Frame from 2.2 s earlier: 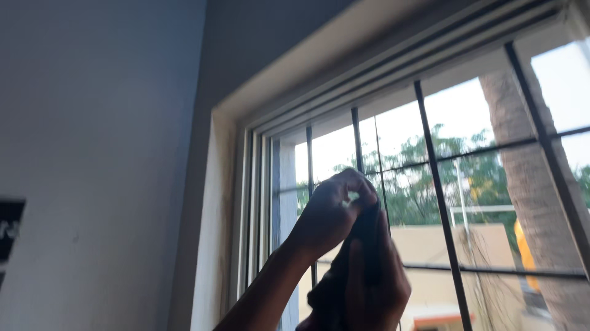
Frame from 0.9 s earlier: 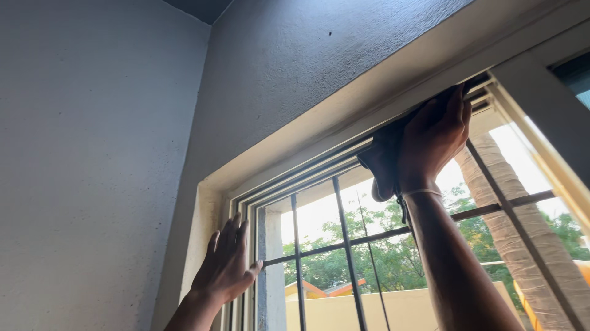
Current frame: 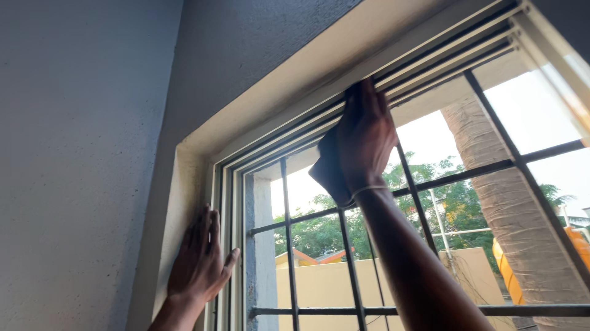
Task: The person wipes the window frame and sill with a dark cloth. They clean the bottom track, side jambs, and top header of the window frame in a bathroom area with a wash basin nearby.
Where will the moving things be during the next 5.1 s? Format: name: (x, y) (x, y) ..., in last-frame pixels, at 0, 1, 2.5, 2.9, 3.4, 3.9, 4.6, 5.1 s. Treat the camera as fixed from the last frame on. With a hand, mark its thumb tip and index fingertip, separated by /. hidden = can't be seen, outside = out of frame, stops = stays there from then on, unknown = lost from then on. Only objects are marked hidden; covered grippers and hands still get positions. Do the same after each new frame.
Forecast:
dark cloth: (334, 156) (269, 192) (239, 219) (243, 241) outside outside outside outside
left hand: (236, 249)/(212, 207) (230, 256)/(213, 214) (217, 268)/(210, 241) (218, 278)/(210, 254) (213, 310)/(211, 280) outside outside outside
right hand: (355, 97)/(362, 81) (278, 146)/(279, 135) (230, 180)/(223, 177) (228, 204)/(223, 200) (233, 318)/(222, 304) outside outside outside

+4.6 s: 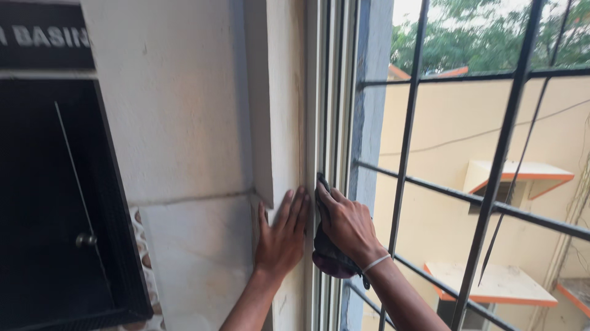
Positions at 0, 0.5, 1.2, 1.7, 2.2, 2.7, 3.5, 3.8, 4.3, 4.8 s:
dark cloth: (330, 250) (335, 329) outside outside outside outside outside outside outside outside
left hand: (302, 226)/(305, 195) (312, 228)/(309, 199) (315, 282)/(311, 257) (313, 291)/(310, 266) (311, 292)/(308, 267) (309, 293)/(308, 268) (309, 294)/(309, 269) (309, 295)/(309, 270) (308, 296)/(309, 271) (305, 293)/(306, 266)
right hand: (325, 206)/(319, 181) (328, 289)/(321, 265) (327, 323)/(325, 300) outside outside outside outside outside outside outside

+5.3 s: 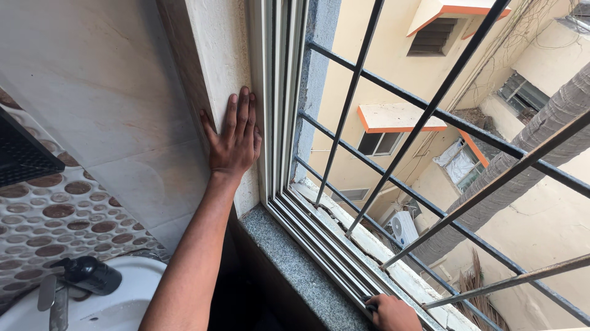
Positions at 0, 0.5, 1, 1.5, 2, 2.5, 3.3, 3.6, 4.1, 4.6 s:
dark cloth: (372, 317) (300, 248) (302, 254) (356, 315) (324, 286) outside outside (361, 311) (362, 218) (416, 18)
left hand: (251, 124)/(251, 95) (251, 147)/(250, 122) (258, 152)/(257, 129) (272, 190)/(261, 166) (300, 230)/(290, 211) (302, 234)/(289, 218) (301, 235)/(288, 220) (301, 233)/(288, 216) (340, 122)/(345, 120) outside
right hand: (375, 312)/(368, 303) (299, 224)/(292, 215) (299, 226)/(290, 220) (353, 286)/(347, 272) (318, 246)/(316, 238) (390, 324)/(383, 314) (366, 312)/(368, 315) (398, 330)/(398, 327) (372, 179)/(359, 154) outside

